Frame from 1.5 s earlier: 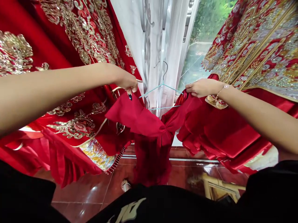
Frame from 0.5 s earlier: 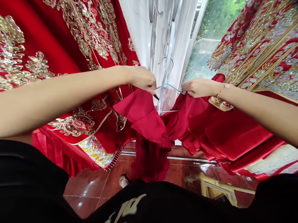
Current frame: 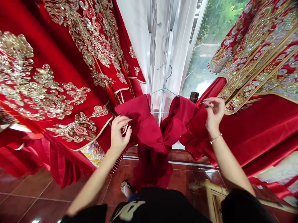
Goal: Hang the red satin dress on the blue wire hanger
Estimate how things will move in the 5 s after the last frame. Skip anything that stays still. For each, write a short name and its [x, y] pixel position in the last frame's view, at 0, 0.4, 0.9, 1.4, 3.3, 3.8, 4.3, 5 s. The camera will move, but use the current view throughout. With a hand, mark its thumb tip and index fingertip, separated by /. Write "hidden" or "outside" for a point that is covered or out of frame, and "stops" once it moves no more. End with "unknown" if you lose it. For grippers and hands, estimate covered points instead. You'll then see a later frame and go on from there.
red satin dress: [155, 136] [155, 137] [156, 138] [153, 140] [157, 141] [153, 140] [152, 149] [156, 138]
right hand: [206, 104]/[209, 100] [197, 117]/[194, 113] [150, 108]/[148, 108] [140, 111]/[138, 115] [195, 128]/[202, 122] [168, 136]/[168, 135] [163, 158]/[165, 160] [191, 125]/[199, 116]

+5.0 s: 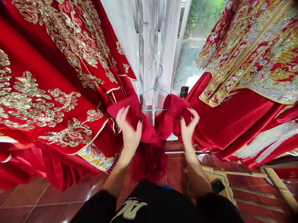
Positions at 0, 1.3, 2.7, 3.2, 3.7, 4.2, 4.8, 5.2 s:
red satin dress: [151, 135] [155, 141] [151, 142] [151, 140] [151, 134] [152, 152] [157, 167] [157, 166]
left hand: [140, 121]/[129, 108] [129, 107]/[129, 90] [129, 105]/[128, 94] [126, 105]/[128, 92] [113, 98]/[117, 92] [117, 144]/[122, 143] [132, 179]/[134, 178] [133, 164]/[133, 164]
right hand: [182, 120]/[188, 111] [177, 106]/[175, 100] [180, 104]/[179, 102] [180, 104]/[179, 102] [187, 100]/[187, 100] [185, 130]/[188, 130] [178, 151]/[179, 149] [176, 152]/[178, 149]

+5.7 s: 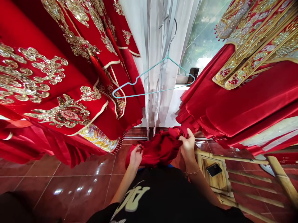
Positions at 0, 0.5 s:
left hand: [141, 148]/[139, 146] [160, 138]/[157, 136]
right hand: [178, 137]/[182, 134] [167, 143]/[169, 135]

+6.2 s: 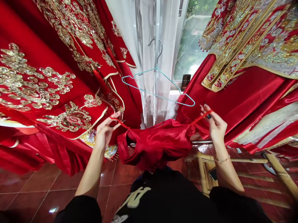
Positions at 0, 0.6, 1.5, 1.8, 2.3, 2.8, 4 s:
red satin dress: [155, 144] [154, 137] [149, 135] [149, 134] [149, 137] [153, 135] [152, 130]
right hand: [207, 117]/[205, 108] [183, 94]/[182, 87] [186, 87]/[185, 86] [185, 87]/[184, 87] [179, 90]/[178, 90] [174, 121]/[176, 119] unknown

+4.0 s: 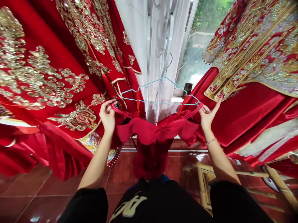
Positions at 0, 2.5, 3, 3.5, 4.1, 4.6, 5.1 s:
red satin dress: [155, 136] [155, 128] [157, 130] [157, 132] [154, 134] [155, 133] [154, 131]
left hand: [116, 106]/[114, 102] [154, 89]/[156, 86] [180, 109]/[189, 104] [168, 104]/[175, 88] [137, 93]/[136, 88] [147, 91]/[144, 87] [142, 92]/[139, 76]

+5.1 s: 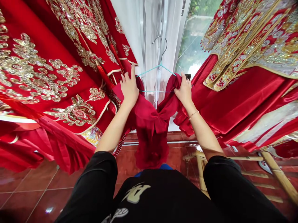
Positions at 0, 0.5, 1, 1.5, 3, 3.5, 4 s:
red satin dress: [153, 122] [153, 122] [154, 124] [154, 123] [155, 123] [157, 130] [164, 142]
left hand: [139, 83]/[134, 66] [130, 88]/[131, 70] [131, 88]/[132, 80] [131, 89]/[133, 78] [113, 94]/[115, 84] [121, 111]/[121, 105] [131, 133]/[135, 133]
right hand: [175, 89]/[178, 71] [182, 84]/[180, 80] [179, 90]/[179, 82] [185, 86]/[183, 81] [197, 95]/[202, 96] [191, 103]/[193, 106] [193, 122]/[197, 123]

